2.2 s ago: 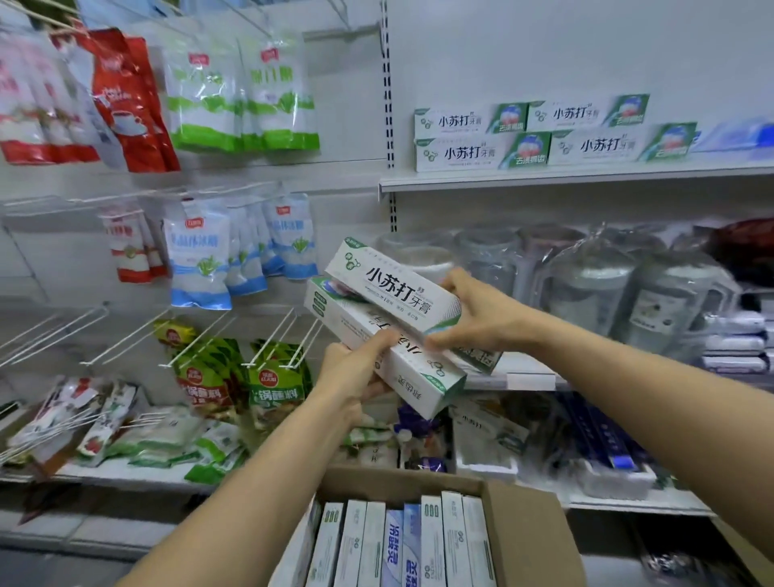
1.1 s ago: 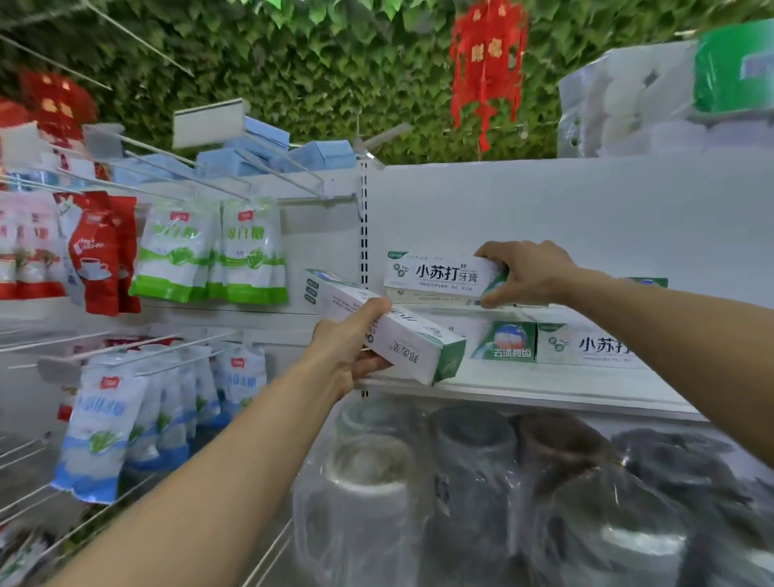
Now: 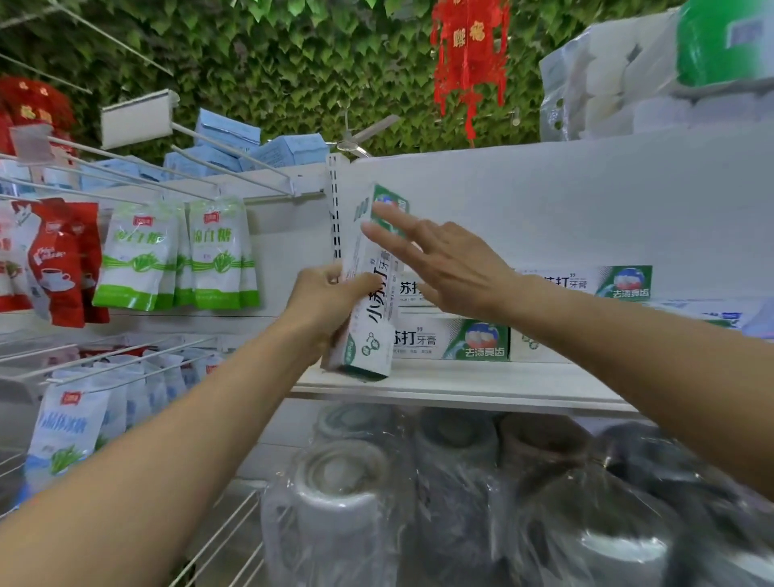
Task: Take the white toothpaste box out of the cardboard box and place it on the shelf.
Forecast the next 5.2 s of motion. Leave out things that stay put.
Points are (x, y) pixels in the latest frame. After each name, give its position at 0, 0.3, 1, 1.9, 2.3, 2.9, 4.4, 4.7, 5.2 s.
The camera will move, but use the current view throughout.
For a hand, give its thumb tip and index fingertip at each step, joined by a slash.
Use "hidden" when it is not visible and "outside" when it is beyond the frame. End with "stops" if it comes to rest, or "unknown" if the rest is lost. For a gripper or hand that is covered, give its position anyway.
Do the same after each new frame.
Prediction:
white and green toothpaste box: (373, 283) (466, 261) (596, 275) (589, 287) (592, 294) stops
left hand: (379, 280)/(373, 278) (462, 236)/(435, 213) (454, 290)/(429, 258) (454, 296)/(426, 262) (445, 299)/(430, 271) (276, 519)/(283, 475) outside outside outside
right hand: (429, 270)/(373, 217) (506, 257)/(488, 223) (611, 263)/(596, 240) (583, 278)/(566, 268) (549, 294)/(532, 269) (372, 532)/(370, 483) outside outside outside

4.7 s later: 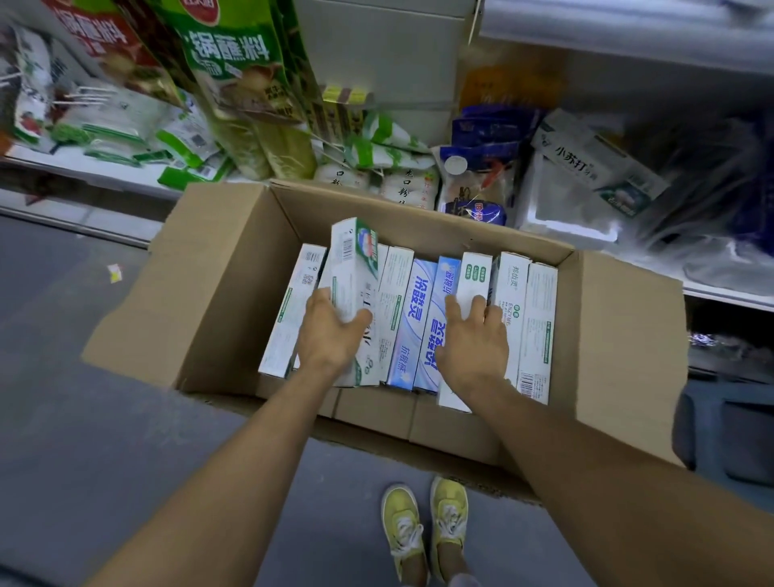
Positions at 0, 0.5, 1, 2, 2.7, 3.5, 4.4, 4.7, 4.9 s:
white and green toothpaste box: (352, 303) (367, 331) (392, 330) hidden hidden hidden hidden hidden hidden
white and green toothpaste box: (466, 329) (440, 335) (516, 264) hidden hidden hidden hidden hidden hidden
left hand: (370, 309)/(344, 299) (380, 334)/(357, 327) (398, 309)/(412, 255) unknown
right hand: (444, 347)/(453, 291) (442, 336)/(455, 305) (522, 246)/(506, 242) unknown

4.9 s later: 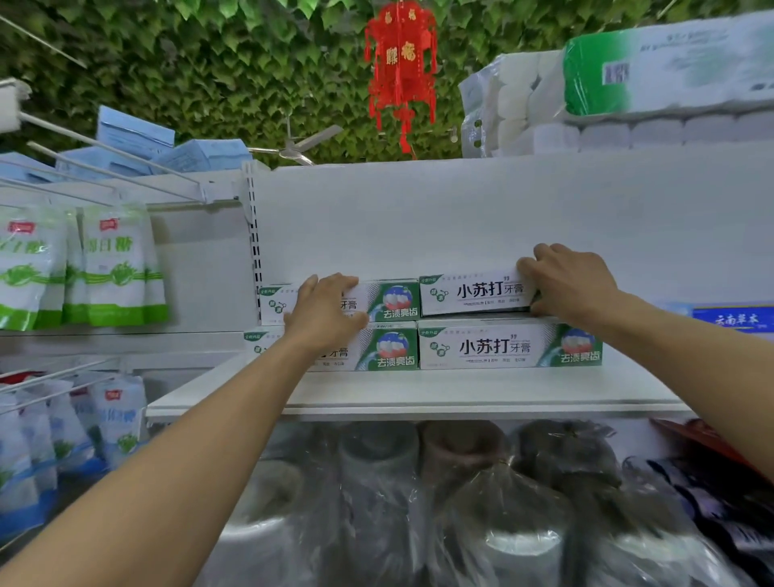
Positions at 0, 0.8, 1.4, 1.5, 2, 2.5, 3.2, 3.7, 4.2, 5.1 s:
white and green toothpaste box: (341, 304) (338, 304) (319, 315) stops
left hand: (365, 312)/(352, 273) (362, 308)/(346, 268) (251, 485)/(251, 456) (213, 560)/(217, 530) outside outside outside outside outside outside
right hand: (531, 302)/(532, 270) (513, 300)/(497, 264) (355, 491)/(376, 435) (317, 568)/(335, 503) outside outside outside outside outside outside/(239, 523)

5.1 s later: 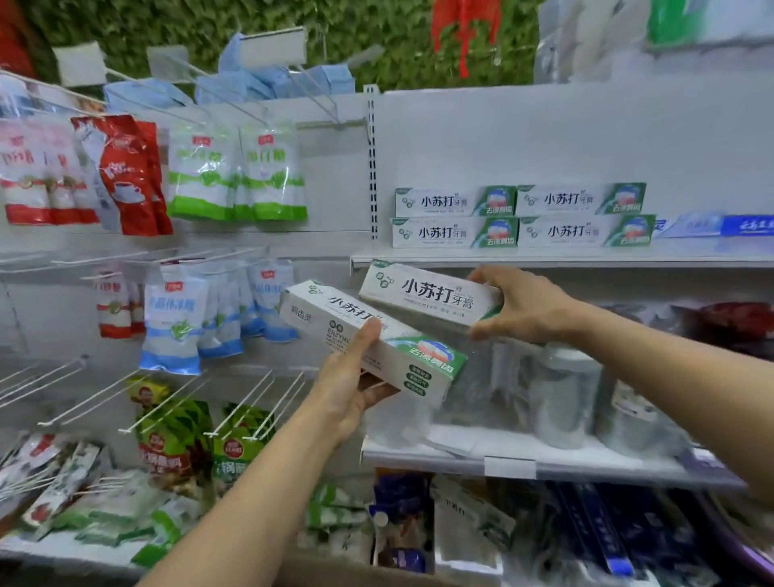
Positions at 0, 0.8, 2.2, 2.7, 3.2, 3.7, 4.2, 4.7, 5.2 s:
white and green toothpaste box: (373, 340) (416, 223) (596, 198) (584, 201) (580, 202) (590, 199) stops
white and green toothpaste box: (438, 298) (449, 204) (449, 204) (445, 205) (443, 205) (452, 201) stops
left hand: (382, 324)/(382, 333) (425, 196)/(422, 210) (533, 213)/(532, 165) (542, 212)/(539, 174) (525, 212)/(537, 175) (532, 219)/(527, 183) (420, 353)/(415, 328) (291, 576)/(284, 556) outside
right hand: (468, 336)/(465, 288) (466, 218)/(459, 182) (643, 216)/(637, 182) (632, 222)/(621, 185) (620, 208)/(618, 179) (604, 214)/(603, 183) (479, 348)/(470, 327) (365, 566)/(359, 557) outside

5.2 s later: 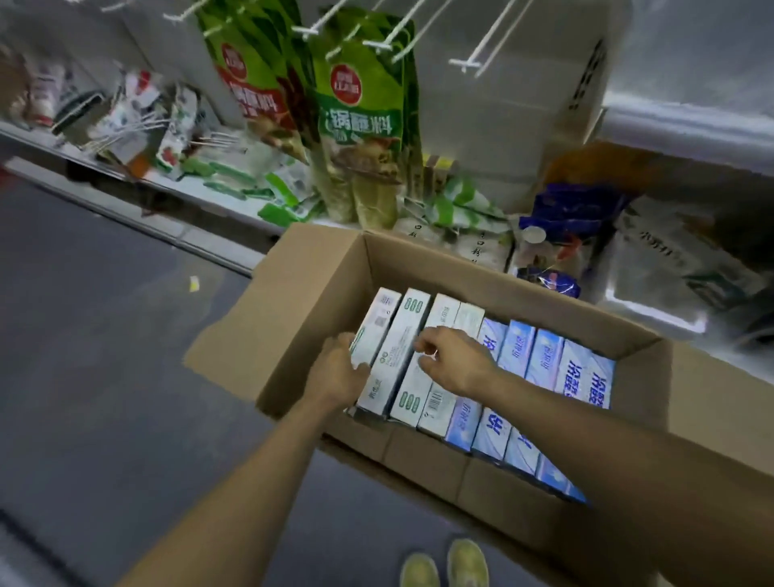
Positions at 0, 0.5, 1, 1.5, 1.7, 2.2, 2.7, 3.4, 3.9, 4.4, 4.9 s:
white and green toothpaste box: (370, 336) (363, 340) (359, 337) (384, 316) (436, 307) hidden hidden hidden hidden hidden hidden
white and green toothpaste box: (394, 351) (388, 349) (415, 329) (656, 310) hidden hidden hidden hidden hidden hidden hidden
left hand: (363, 363)/(358, 339) (363, 367)/(347, 327) (359, 355)/(344, 328) (389, 315)/(406, 265) (492, 329)/(464, 245) unknown
right hand: (421, 352)/(416, 348) (397, 332)/(379, 325) (439, 330)/(419, 316) (597, 299)/(577, 289) outside/(764, 257) unknown

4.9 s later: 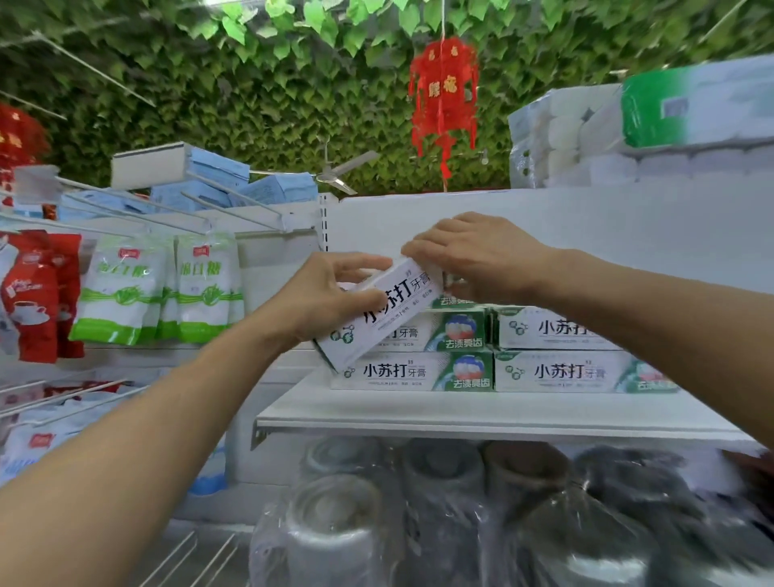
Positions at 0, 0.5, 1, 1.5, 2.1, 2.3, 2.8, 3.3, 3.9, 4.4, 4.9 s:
white and green toothpaste box: (389, 305) (573, 265) (569, 287) (580, 289) (580, 325) hidden hidden hidden hidden hidden hidden
white and green toothpaste box: (450, 298) (450, 298) (425, 289) (413, 293) (394, 298) (394, 298) hidden hidden hidden hidden hidden
left hand: (388, 293)/(397, 261) (424, 288)/(388, 253) (437, 289)/(401, 269) (434, 291)/(416, 263) (362, 472)/(365, 452) outside outside outside outside outside outside
right hand: (440, 283)/(404, 245) (626, 267)/(610, 241) (614, 277)/(593, 262) (567, 286)/(564, 260) (467, 492)/(462, 455) outside outside outside outside outside outside

